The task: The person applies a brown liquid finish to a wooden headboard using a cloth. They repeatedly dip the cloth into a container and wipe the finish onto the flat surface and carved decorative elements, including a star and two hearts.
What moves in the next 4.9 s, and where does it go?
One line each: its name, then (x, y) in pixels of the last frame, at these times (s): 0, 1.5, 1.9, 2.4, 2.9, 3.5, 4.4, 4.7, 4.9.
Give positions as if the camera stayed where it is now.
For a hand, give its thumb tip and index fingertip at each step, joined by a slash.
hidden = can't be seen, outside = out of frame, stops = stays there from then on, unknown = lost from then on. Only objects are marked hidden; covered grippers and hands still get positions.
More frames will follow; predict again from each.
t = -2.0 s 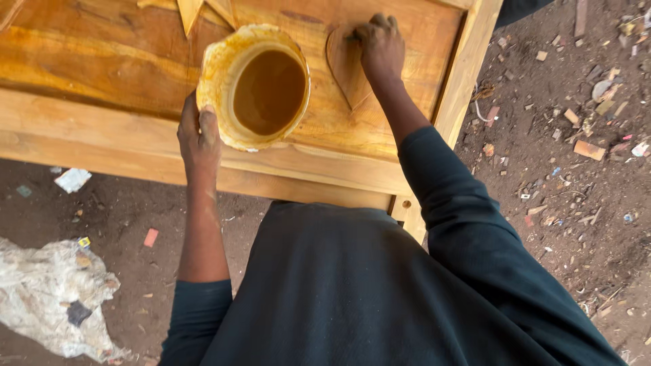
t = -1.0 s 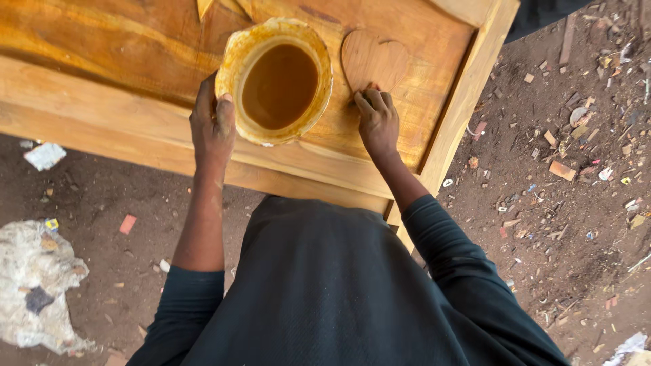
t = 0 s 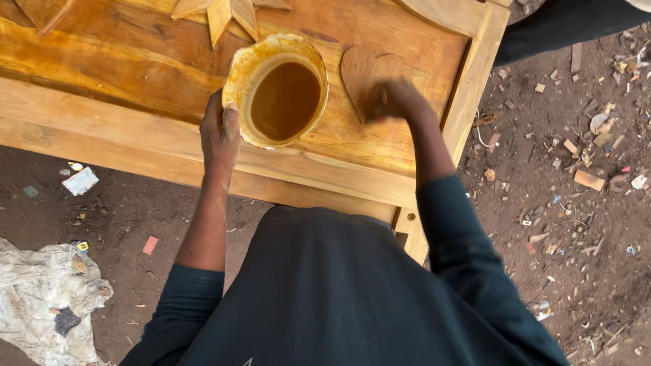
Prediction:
small dark stained cloth: (374, 102) (361, 107) (351, 54) (350, 56) (364, 46) (370, 112) (379, 27) (372, 28) (367, 29)
right hand: (371, 109)/(368, 96) (366, 99)/(359, 93) (354, 48)/(349, 39) (354, 56)/(346, 48) (367, 41)/(356, 34) (379, 108)/(369, 100) (380, 17)/(376, 15) unknown

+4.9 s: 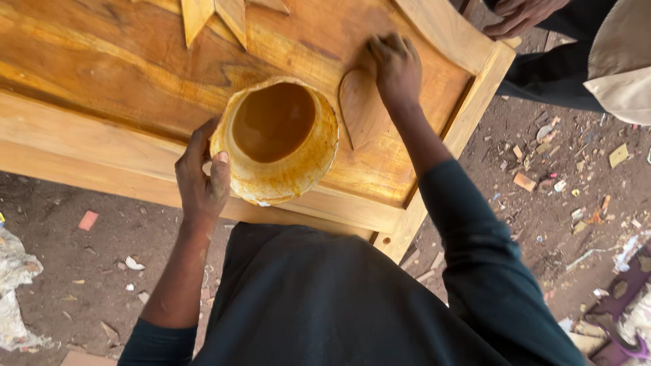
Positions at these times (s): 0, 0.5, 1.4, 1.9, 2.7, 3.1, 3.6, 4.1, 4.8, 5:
yellow-stained plastic container: (276, 140) (272, 136) (264, 119) (261, 122) (261, 128) (268, 127) (208, 139) (12, 259) (151, 279) (180, 293)
small dark stained cloth: (372, 46) (385, 140) (402, 177) (389, 192) (353, 180) (388, 184) (392, 181) (291, 143) (346, 162) (349, 162)
left hand: (222, 151)/(218, 118) (219, 151)/(220, 115) (212, 134)/(213, 106) (210, 127)/(211, 97) (213, 127)/(217, 98) (216, 126)/(219, 109) (160, 163)/(159, 139) (12, 331)/outside (153, 307)/(141, 304) (185, 315)/(184, 312)
right hand: (377, 44)/(371, 36) (389, 139)/(384, 131) (406, 171)/(400, 174) (392, 188)/(391, 181) (361, 179)/(356, 174) (386, 182)/(391, 180) (393, 182)/(397, 171) (298, 141)/(297, 140) (347, 159)/(346, 156) (347, 160)/(349, 158)

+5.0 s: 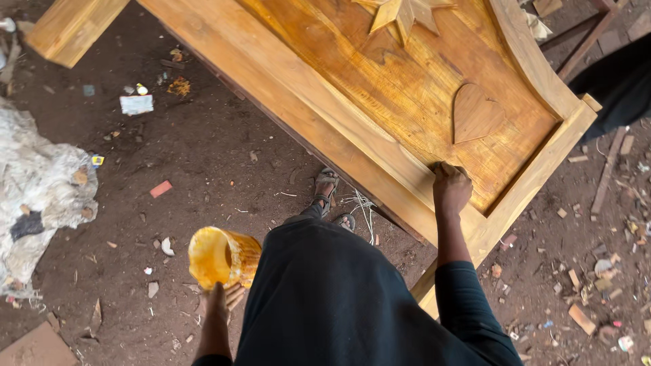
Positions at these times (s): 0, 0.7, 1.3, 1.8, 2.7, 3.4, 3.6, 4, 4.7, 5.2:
yellow-stained plastic container: (224, 258) (202, 270) (161, 213) (148, 187) (133, 141) (133, 37) (151, 12) outside (259, 7) (253, 9)
small dark stained cloth: (438, 168) (439, 167) (428, 156) (387, 101) (389, 69) (344, 87) (327, 72) (309, 23) outside outside
left hand: (219, 280)/(215, 282) (201, 285)/(209, 286) (154, 227)/(154, 232) (146, 205)/(156, 209) (109, 163)/(103, 165) (74, 44)/(86, 44) (94, 22)/(107, 14) (148, 1)/outside (219, 17)/outside (224, 21)/outside
right hand: (438, 164)/(439, 165) (438, 163)/(444, 163) (432, 153)/(433, 152) (384, 99)/(385, 96) (391, 68)/(394, 68) (342, 85)/(348, 79) (329, 71)/(335, 67) (324, 25)/(315, 26) outside outside

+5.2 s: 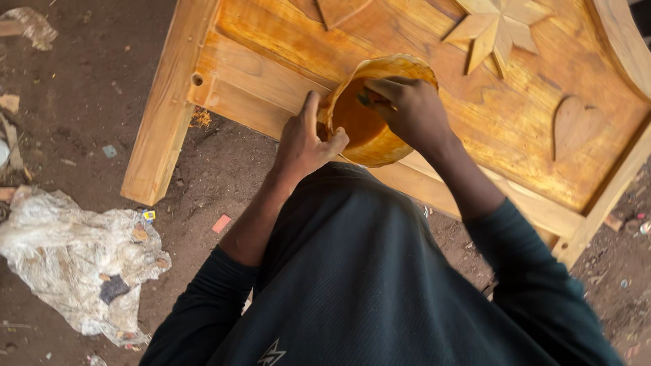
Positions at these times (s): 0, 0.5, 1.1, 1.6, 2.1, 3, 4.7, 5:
yellow-stained plastic container: (374, 112) (375, 116) (376, 116) (377, 116) (375, 119) (350, 139) stops
small dark stained cloth: (369, 99) (351, 107) (352, 110) (409, 108) (441, 106) hidden hidden (483, 1)
left hand: (345, 132)/(321, 96) (345, 133)/(322, 110) (345, 133)/(323, 110) (347, 133)/(324, 107) (342, 135)/(320, 109) (321, 151)/(301, 124) stops
right hand: (375, 100)/(369, 85) (358, 98)/(362, 102) (359, 104)/(354, 105) (417, 114)/(413, 97) (463, 108)/(462, 87) unknown

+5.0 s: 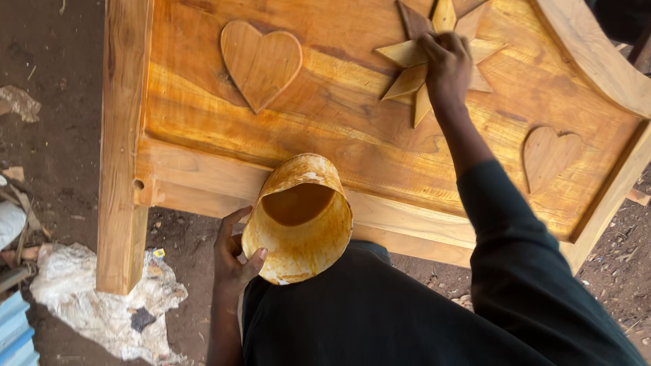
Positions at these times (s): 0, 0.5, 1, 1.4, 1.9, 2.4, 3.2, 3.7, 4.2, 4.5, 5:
small dark stained cloth: (426, 43) (436, 49) (430, 56) (395, 49) (394, 50) (387, 54) (401, 86) (391, 87) (385, 99) (416, 83) (410, 83)
right hand: (424, 46)/(417, 35) (427, 53)/(425, 44) (428, 49)/(426, 47) (410, 37)/(399, 33) (396, 53)/(392, 44) (389, 50)/(383, 42) (408, 81)/(398, 74) (406, 79)/(394, 73) (398, 97)/(388, 91) (416, 85)/(415, 74) (413, 84)/(406, 73)

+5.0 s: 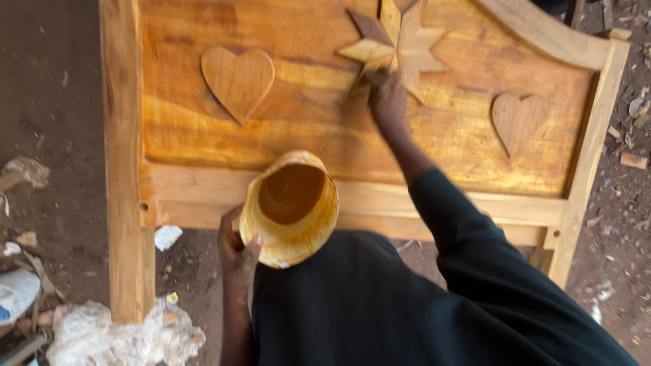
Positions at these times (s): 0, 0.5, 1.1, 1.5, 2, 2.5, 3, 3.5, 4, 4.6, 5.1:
yellow-stained plastic container: (290, 209) (290, 210) (291, 207) (294, 201) (297, 197) (296, 197) (296, 199) (297, 198) stops
small dark stained cloth: (374, 78) (363, 87) (389, 61) (362, 120) (369, 155) (352, 164) (352, 174) (351, 173) (351, 159) (293, 176) hidden
left hand: (261, 235)/(244, 205) (261, 237)/(244, 207) (262, 233)/(246, 203) (263, 225)/(248, 198) (266, 221)/(250, 195) (267, 223)/(252, 195) (265, 223)/(253, 197) (266, 219)/(254, 195) (268, 219)/(254, 193) (274, 218)/(257, 192) (273, 219)/(258, 193)
right hand: (377, 79)/(369, 71) (366, 86)/(358, 82) (387, 64)/(381, 59) (373, 121)/(368, 120) (372, 178)/(374, 148) (350, 180)/(357, 142) (348, 196)/(356, 157) (352, 188)/(353, 159) (354, 170)/(354, 144) (298, 179)/(290, 173) (286, 164)/(293, 162)

